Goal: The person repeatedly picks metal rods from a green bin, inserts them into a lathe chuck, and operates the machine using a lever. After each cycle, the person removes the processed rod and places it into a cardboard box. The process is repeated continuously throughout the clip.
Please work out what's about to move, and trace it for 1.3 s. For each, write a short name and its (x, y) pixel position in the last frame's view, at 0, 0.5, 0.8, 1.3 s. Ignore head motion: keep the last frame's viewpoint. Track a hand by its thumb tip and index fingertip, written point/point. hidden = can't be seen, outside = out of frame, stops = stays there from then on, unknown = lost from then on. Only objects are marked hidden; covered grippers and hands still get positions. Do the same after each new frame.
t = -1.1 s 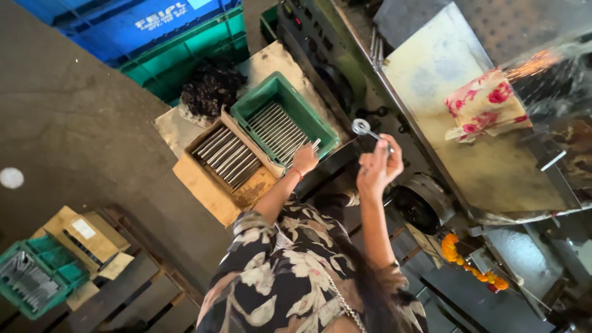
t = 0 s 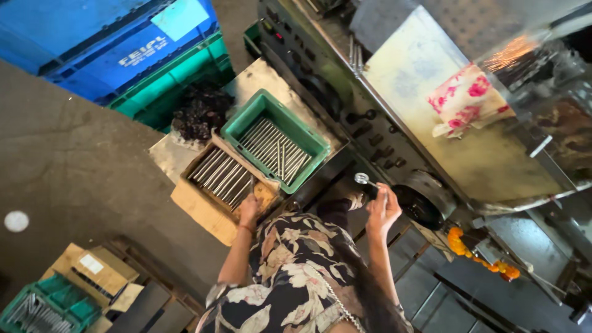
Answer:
metal ring gauge with handle: (370, 183) (352, 167) (360, 168) (355, 190)
shiny metal rod: (252, 192) (321, 173) (337, 185) (348, 192)
left hand: (259, 185)/(261, 193) (323, 162)/(323, 165) (349, 172)/(353, 157) (354, 197)/(356, 184)
right hand: (383, 190)/(378, 186) (362, 175)/(362, 169) (369, 178)/(368, 171) (368, 184)/(356, 192)

